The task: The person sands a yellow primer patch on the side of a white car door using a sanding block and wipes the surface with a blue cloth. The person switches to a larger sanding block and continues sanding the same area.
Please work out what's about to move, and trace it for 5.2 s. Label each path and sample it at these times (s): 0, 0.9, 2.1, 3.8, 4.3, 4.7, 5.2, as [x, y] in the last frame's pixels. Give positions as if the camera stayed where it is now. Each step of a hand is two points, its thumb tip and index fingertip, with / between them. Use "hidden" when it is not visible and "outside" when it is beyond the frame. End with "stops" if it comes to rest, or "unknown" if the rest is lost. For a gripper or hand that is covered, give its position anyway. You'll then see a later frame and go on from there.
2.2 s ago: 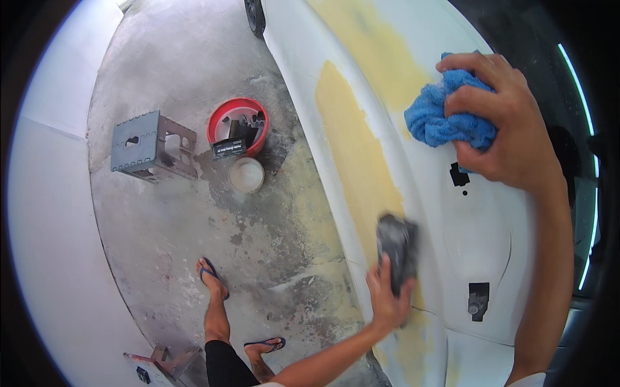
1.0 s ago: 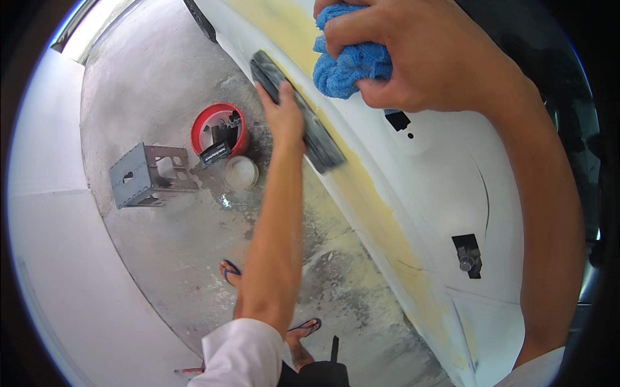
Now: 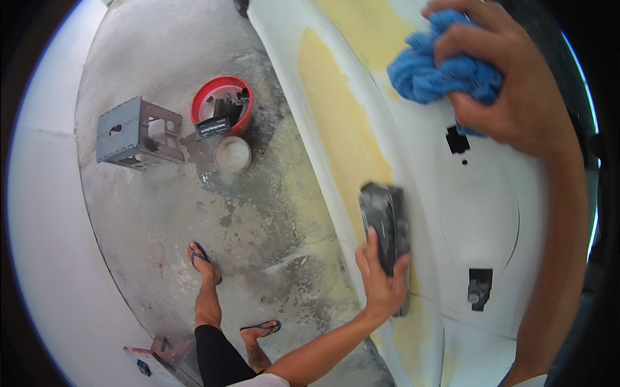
long black sanding block: [387, 247] [377, 216] [324, 112] [343, 129] [331, 108] [334, 101] [345, 127]
blue cloth: [446, 70] [460, 53] [446, 61] hidden hidden [473, 31] [462, 44]
left hand: [399, 240]/[364, 208] [390, 210]/[350, 176] [327, 111]/[299, 101] [365, 147]/[331, 118] [367, 150]/[333, 123] [356, 109]/[320, 85] [371, 154]/[336, 128]
right hand: [473, 93]/[457, 66] [476, 74]/[470, 55] [448, 76]/[441, 35] unknown

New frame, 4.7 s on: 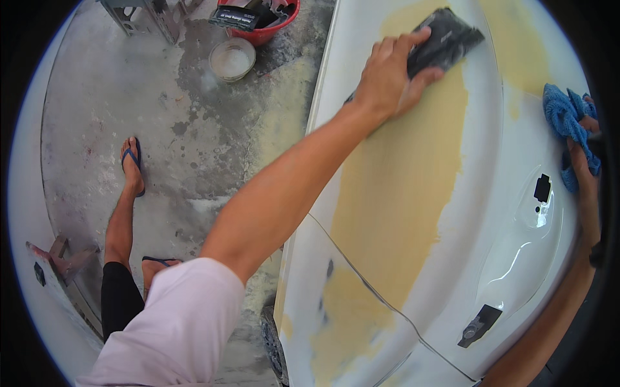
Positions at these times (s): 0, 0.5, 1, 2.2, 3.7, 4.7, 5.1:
long black sanding block: [418, 66] [419, 96] [397, 207] [420, 96] [405, 179] [379, 237] [378, 260]
blue cloth: [570, 126] [569, 129] [568, 226] [563, 232] [558, 226] [561, 228] [560, 222]
left hand: [433, 89]/[418, 43] [423, 139]/[414, 89] [393, 228]/[398, 197] [425, 153]/[410, 104] [411, 195]/[394, 143] [394, 219]/[379, 171] [403, 224]/[370, 180]
right hand: [570, 139]/[583, 119] [568, 149]/[576, 126] [560, 243]/[572, 234] [561, 243]/[573, 226] [555, 252]/[566, 225] [556, 253]/[569, 223] [551, 238]/[567, 221]

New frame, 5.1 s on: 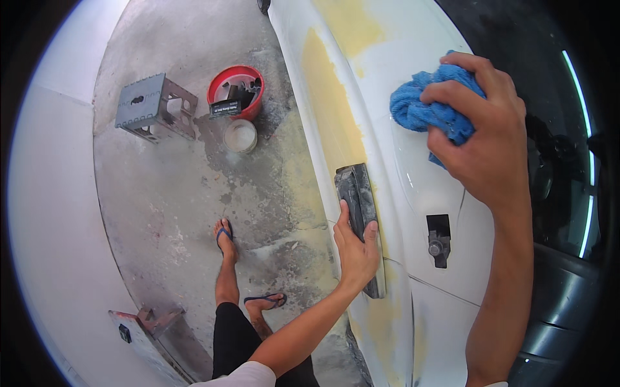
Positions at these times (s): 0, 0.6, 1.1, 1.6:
long black sanding block: [360, 226] [336, 160] [349, 182] [362, 215]
blue cloth: [436, 106] [427, 93] [427, 98] [427, 102]
left hand: [363, 193]/[331, 175] [347, 155]/[319, 143] [360, 160]/[320, 143] [366, 183]/[328, 164]
right hand: [447, 124]/[438, 100] [421, 117]/[424, 90] [425, 116]/[424, 90] [429, 120]/[427, 96]

